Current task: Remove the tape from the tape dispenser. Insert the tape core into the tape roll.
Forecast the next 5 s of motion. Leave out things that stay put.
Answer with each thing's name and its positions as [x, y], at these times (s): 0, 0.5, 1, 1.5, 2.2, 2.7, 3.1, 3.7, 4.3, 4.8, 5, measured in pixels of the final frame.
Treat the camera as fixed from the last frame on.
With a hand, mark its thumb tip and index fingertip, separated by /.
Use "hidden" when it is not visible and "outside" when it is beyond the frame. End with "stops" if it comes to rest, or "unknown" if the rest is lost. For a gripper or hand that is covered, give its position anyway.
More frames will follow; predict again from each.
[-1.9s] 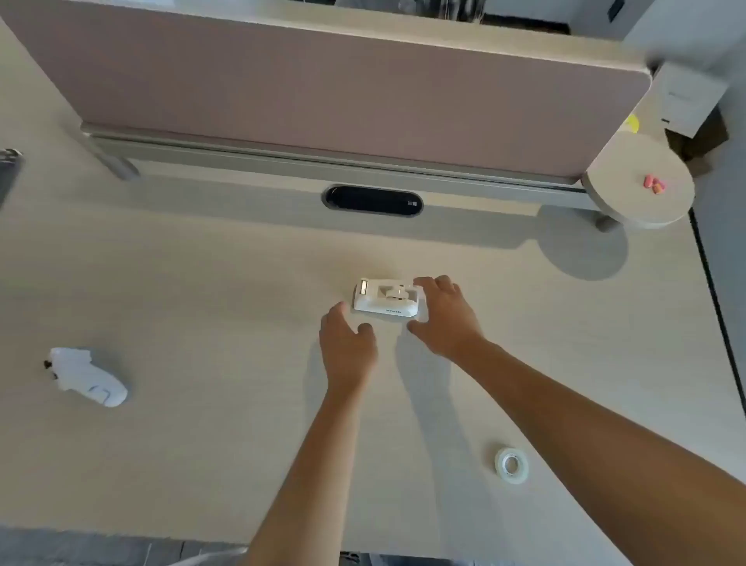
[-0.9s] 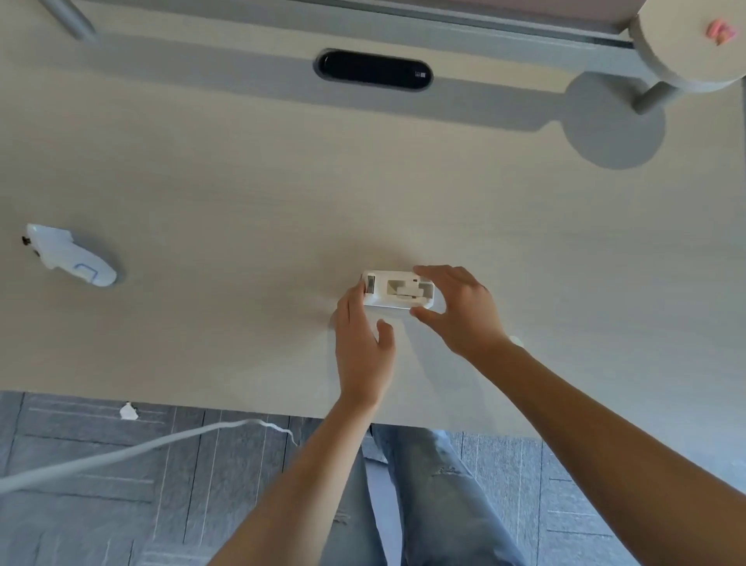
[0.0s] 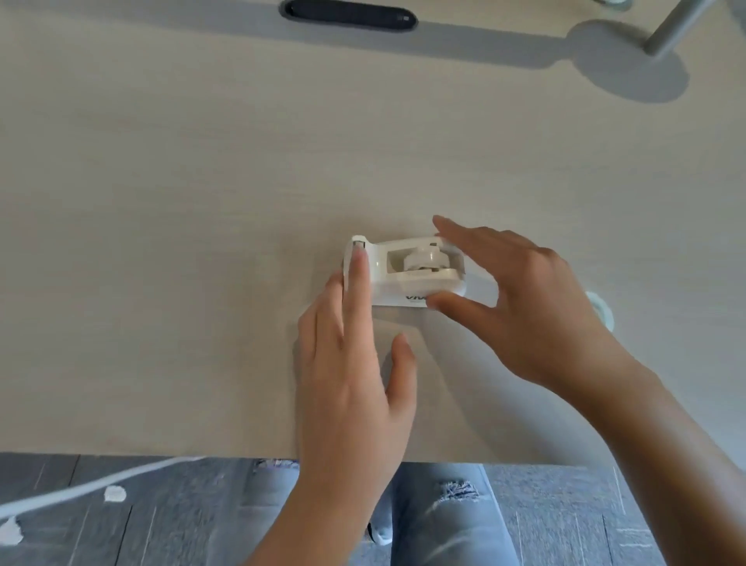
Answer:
empty translucent tape ring: [427, 260] [427, 260] [421, 255] [460, 227] [587, 429] [649, 472] [652, 475] [607, 433] [615, 409] [620, 404] [620, 404]
small white tape core spindle: [429, 259] [429, 259] [444, 246] [461, 231] [589, 433] [650, 474] [653, 473] [626, 438] [689, 391] [678, 382] [679, 383]
left hand: [392, 336]/[351, 259] [381, 358]/[381, 276] [383, 353]/[377, 272] [411, 336]/[376, 265] [568, 419]/[578, 412] [644, 486]/[635, 448] [638, 475]/[641, 465] [593, 420]/[612, 436] [611, 388]/[615, 386] [606, 346]/[566, 293] [615, 345]/[563, 300]
right hand: [431, 296]/[442, 219] [455, 297]/[450, 221] [410, 268]/[410, 254] [470, 219]/[464, 210] [631, 471]/[612, 431] [700, 510]/[658, 470] [714, 516]/[669, 480] [632, 470]/[640, 426] [709, 397]/[709, 381] [698, 385]/[696, 374] [701, 386]/[695, 375]

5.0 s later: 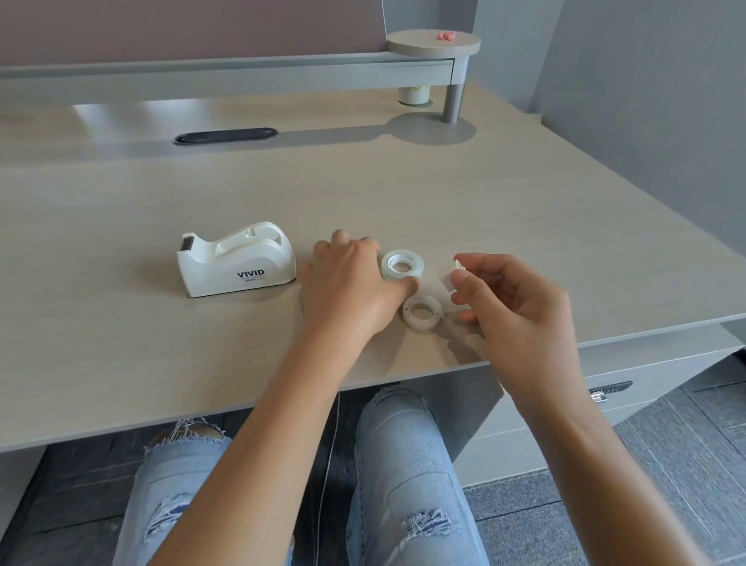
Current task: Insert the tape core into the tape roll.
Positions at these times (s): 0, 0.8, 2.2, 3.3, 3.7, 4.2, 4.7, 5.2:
full clear tape roll: [402, 266] [409, 237] [269, 276] [271, 285] [277, 294] [275, 301] [283, 305] [289, 297]
small white tape core spindle: [453, 278] [436, 243] [289, 277] [299, 285] [298, 295] [295, 303] [294, 306] [297, 298]
left hand: [419, 275]/[382, 259] [419, 273]/[411, 219] [270, 292]/[281, 265] [284, 300]/[297, 283] [285, 305]/[297, 284] [300, 316]/[295, 287] [310, 317]/[304, 293] [294, 305]/[293, 291]
right hand: [463, 271]/[457, 266] [443, 256]/[445, 238] [307, 276]/[300, 260] [324, 283]/[309, 274] [322, 288]/[299, 283] [317, 298]/[295, 291] [310, 298]/[305, 280] [314, 295]/[315, 292]

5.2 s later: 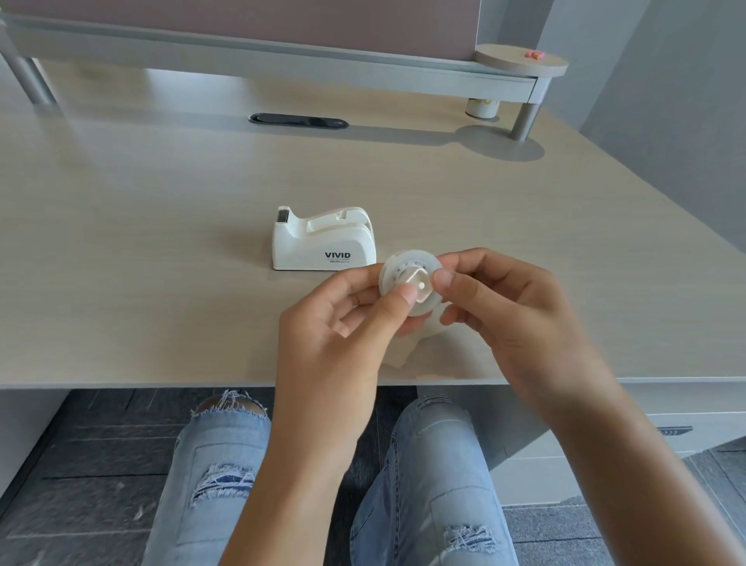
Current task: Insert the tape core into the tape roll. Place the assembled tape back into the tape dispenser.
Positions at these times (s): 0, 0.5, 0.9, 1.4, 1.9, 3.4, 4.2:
full clear tape roll: [411, 281] [415, 281] [412, 284] [409, 290] [415, 295] [345, 208] [334, 216]
small white tape core spindle: [416, 284] [415, 283] [412, 285] [410, 291] [415, 296] [344, 211] [333, 221]
left hand: [418, 289]/[412, 276] [401, 298]/[406, 281] [399, 296]/[396, 274] [399, 302]/[400, 283] [398, 310]/[403, 304] [345, 247]/[327, 211] [342, 250]/[325, 217]
right hand: [435, 283]/[429, 281] [441, 289]/[426, 279] [429, 283]/[416, 270] [423, 286]/[410, 277] [435, 296]/[416, 294] [344, 212]/[350, 203] [340, 214]/[343, 209]

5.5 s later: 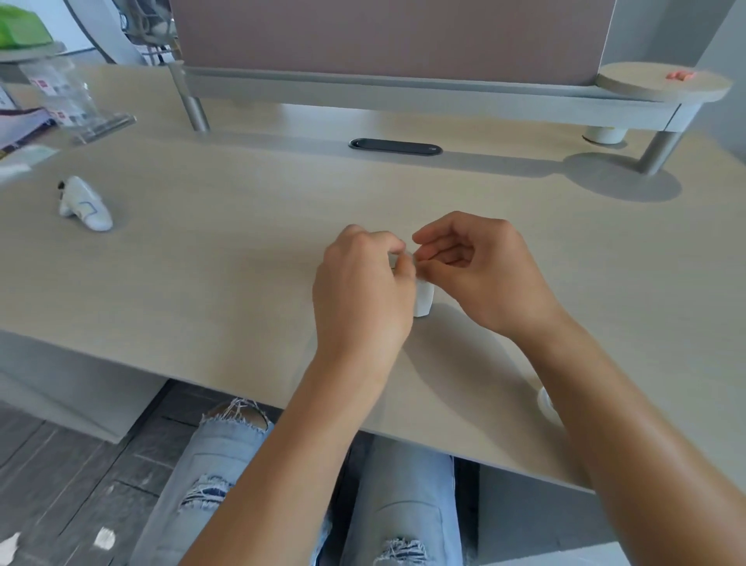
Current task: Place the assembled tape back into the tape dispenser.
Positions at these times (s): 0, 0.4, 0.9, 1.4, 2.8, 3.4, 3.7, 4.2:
left hand: [395, 247]/[403, 243] [387, 245]/[401, 246] [376, 226]/[383, 235] [341, 242]/[343, 212] [291, 243]/[287, 221] [321, 248]/[303, 223] [319, 251]/[310, 233] [297, 267]/[315, 233]
right hand: [425, 269]/[421, 246] [429, 270]/[421, 246] [394, 285]/[405, 244] [378, 288]/[396, 241] [377, 287]/[393, 244] [362, 280]/[388, 239] [349, 233]/[373, 230] [345, 244]/[368, 236]

